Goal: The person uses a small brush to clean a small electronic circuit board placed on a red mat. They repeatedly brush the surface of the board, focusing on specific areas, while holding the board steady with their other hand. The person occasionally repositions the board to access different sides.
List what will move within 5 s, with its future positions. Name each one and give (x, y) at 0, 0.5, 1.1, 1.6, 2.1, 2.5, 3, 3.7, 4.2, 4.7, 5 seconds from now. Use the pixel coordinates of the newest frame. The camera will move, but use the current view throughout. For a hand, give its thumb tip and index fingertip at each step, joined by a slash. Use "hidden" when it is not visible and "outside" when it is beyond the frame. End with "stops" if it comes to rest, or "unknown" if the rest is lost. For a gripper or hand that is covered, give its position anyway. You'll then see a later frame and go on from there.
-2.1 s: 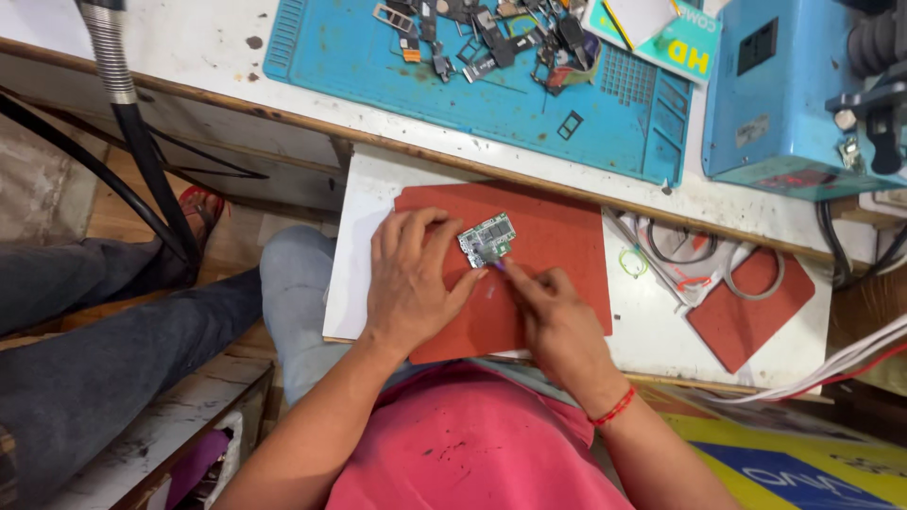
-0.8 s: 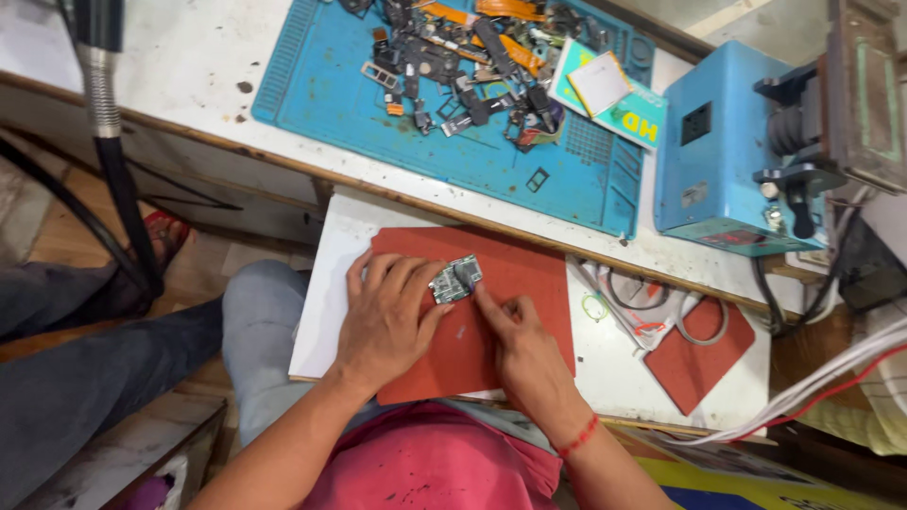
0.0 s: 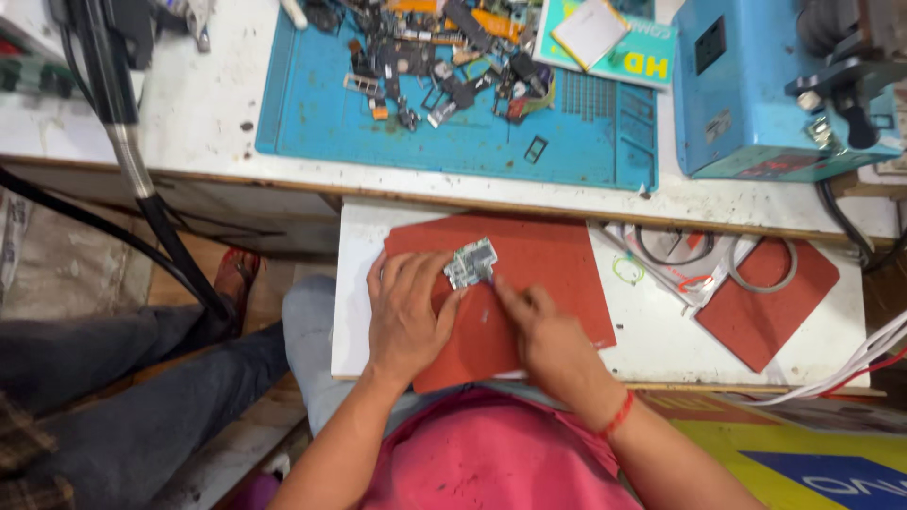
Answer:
purple and teal toothbrush: (493, 280) (479, 276) (479, 273) (483, 279) (490, 270) (471, 276) (500, 272) (487, 250) (490, 271) (488, 275) (508, 254)
right hand: (531, 327)/(499, 274) (515, 324)/(483, 274) (517, 314)/(483, 268) (523, 314)/(487, 277) (528, 306)/(496, 267) (513, 310)/(471, 276) (551, 302)/(511, 270) (519, 289)/(495, 247) (520, 305)/(496, 267) (523, 312)/(489, 271) (541, 292)/(515, 252)

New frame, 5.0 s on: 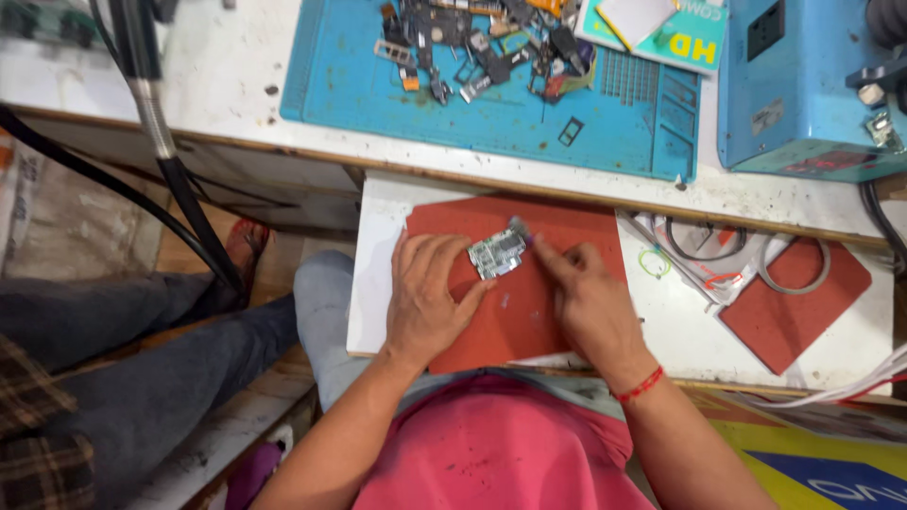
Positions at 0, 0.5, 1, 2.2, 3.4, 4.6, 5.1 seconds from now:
purple and teal toothbrush: (531, 239) (516, 240) (497, 268) (484, 271) (520, 254) (505, 262) (516, 239)
left hand: (490, 283)/(466, 239) (485, 283)/(468, 246) (485, 280)/(470, 243) (481, 285)/(467, 242) (495, 281)/(465, 254) (527, 306)/(502, 295) (523, 328)/(518, 278)
right hand: (563, 280)/(539, 238) (546, 284)/(524, 239) (539, 300)/(503, 265) (531, 312)/(493, 267) (553, 299)/(527, 253) (542, 308)/(511, 264) (544, 281)/(524, 241)

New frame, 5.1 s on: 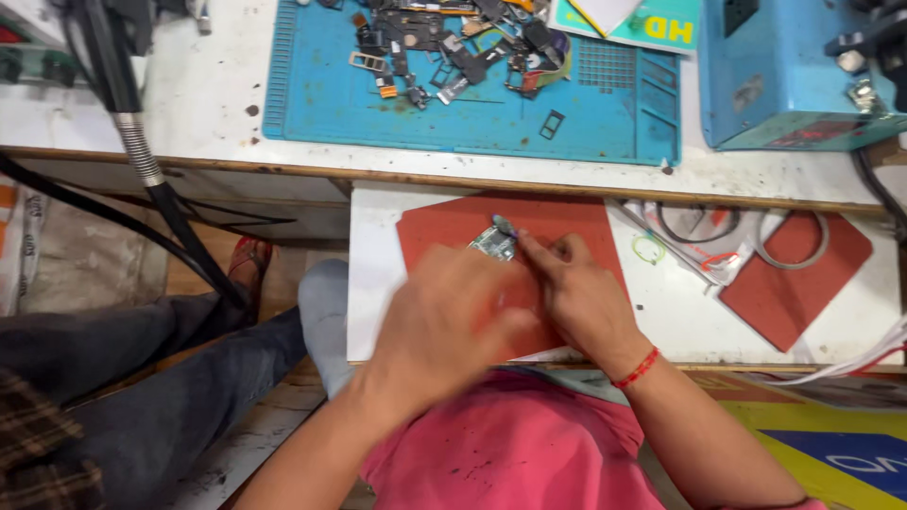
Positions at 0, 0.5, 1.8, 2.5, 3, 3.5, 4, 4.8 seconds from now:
small green circuit board: (495, 244) (493, 251) (493, 240) (492, 239) (491, 241) (488, 242) (495, 231) (485, 209)
purple and teal toothbrush: (516, 235) (509, 242) (520, 248) (500, 249) (505, 255) (503, 256) (520, 253) (534, 314)
left hand: (524, 326)/(516, 276) (490, 279)/(466, 246) (480, 272)/(461, 233) (484, 273)/(460, 239) (483, 274)/(460, 242) (483, 273)/(458, 241) (489, 261)/(461, 227) (522, 327)/(525, 345)
right hand: (546, 276)/(524, 236) (543, 278)/(515, 238) (562, 284)/(529, 241) (541, 293)/(503, 250) (536, 291)/(506, 250) (548, 298)/(509, 251) (543, 282)/(529, 248) (543, 310)/(528, 289)

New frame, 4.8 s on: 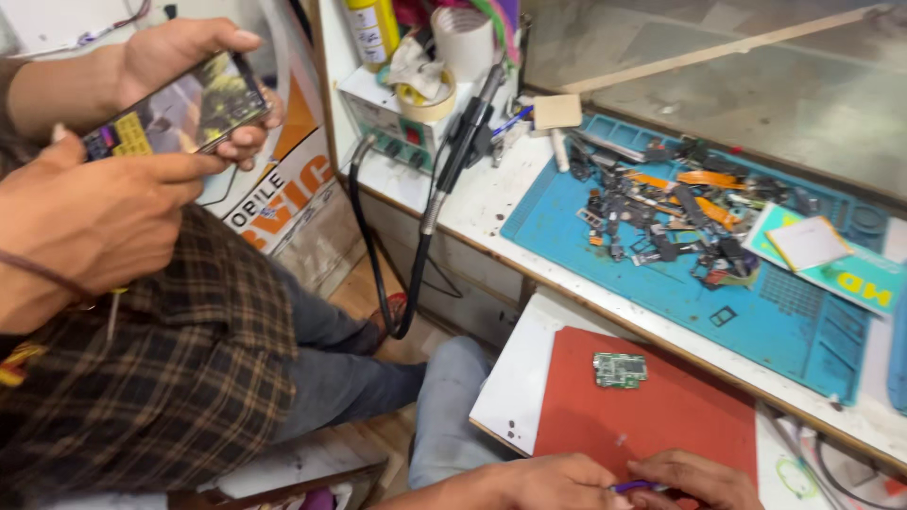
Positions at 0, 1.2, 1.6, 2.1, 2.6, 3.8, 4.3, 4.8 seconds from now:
small green circuit board: (619, 371) (618, 396) (619, 401) (610, 407) (607, 413) (611, 398) stops
purple and teal toothbrush: (633, 486) (579, 423) (590, 404) (582, 412) (601, 450) (596, 438) (588, 409) (595, 414)
left hand: (619, 488)/outside (544, 470)/(563, 431) (553, 444)/(580, 405) (546, 457)/(567, 412) (559, 487)/(591, 448) (551, 487)/(579, 442) (564, 460)/(579, 415) (573, 466)/(586, 420)
right hand: (643, 490)/(635, 460) (620, 412)/(633, 373) (617, 420)/(632, 384) (638, 433)/(641, 403) (634, 437)/(637, 409) (636, 420)/(641, 398) (635, 422)/(641, 392) (640, 418)/(645, 390)

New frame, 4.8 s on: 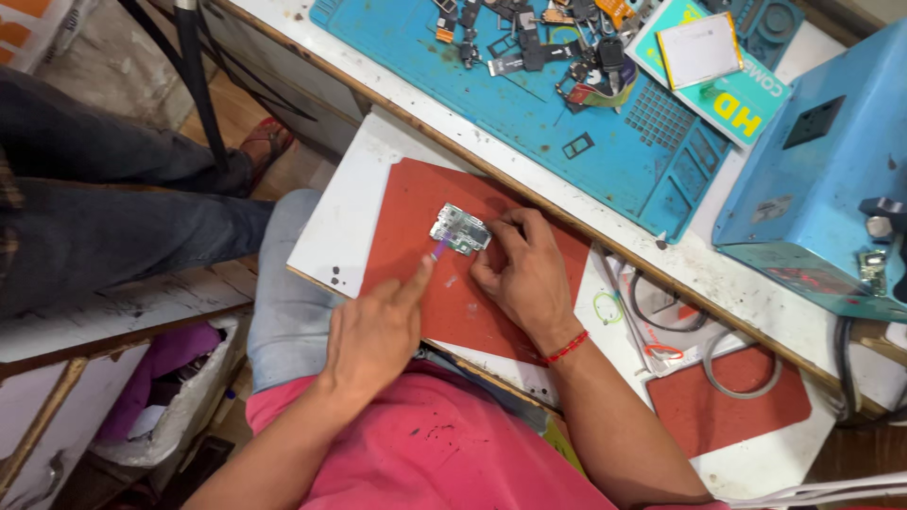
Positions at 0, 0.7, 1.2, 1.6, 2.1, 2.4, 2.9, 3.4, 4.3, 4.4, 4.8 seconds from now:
purple and teal toothbrush: (437, 252) (434, 250) (430, 265) (433, 247) (430, 238) (420, 246) (439, 247) (433, 237) (438, 227) (436, 227) (432, 243)
left hand: (408, 306)/(425, 259) (397, 298)/(419, 260) (387, 319)/(417, 271) (394, 304)/(418, 251) (392, 294)/(410, 245) (385, 300)/(401, 254) (395, 303)/(423, 255) (395, 293)/(418, 242) (405, 277)/(425, 233) (398, 280)/(420, 236) (388, 301)/(415, 247)
right hand: (484, 253)/(492, 223) (468, 256)/(479, 212) (469, 257)/(474, 213) (470, 253)/(478, 213) (472, 257)/(478, 219) (471, 267)/(473, 223) stops

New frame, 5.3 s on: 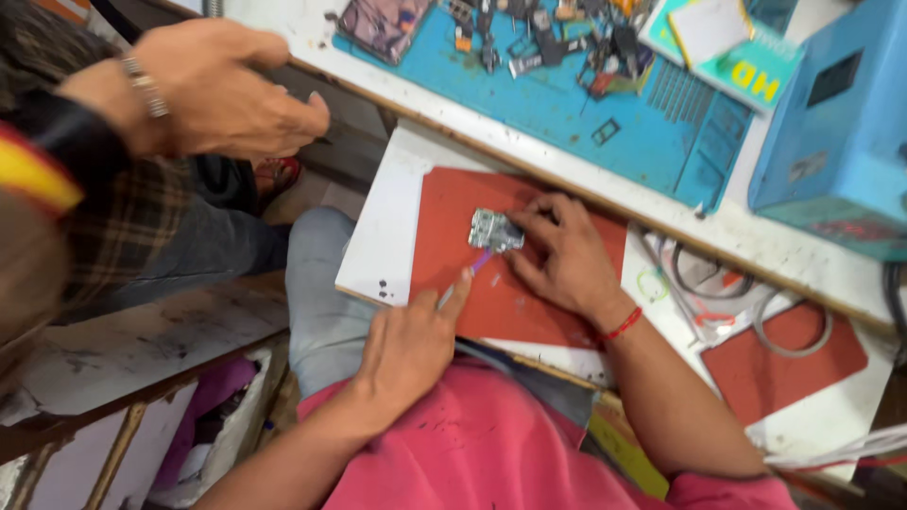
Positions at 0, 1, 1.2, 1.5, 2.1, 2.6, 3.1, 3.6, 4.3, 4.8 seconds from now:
purple and teal toothbrush: (478, 264) (468, 244) (460, 262) (461, 270) (469, 253) (478, 258) (489, 251) (495, 263) (468, 254) (469, 251)
left hand: (437, 318)/(460, 270) (434, 303)/(453, 249) (418, 325)/(441, 271) (420, 328)/(442, 277) (428, 315)/(451, 262) (441, 314)/(461, 264) (453, 308)/(475, 257) (459, 318)/(480, 270) (430, 311)/(452, 260) (432, 306)/(455, 255)

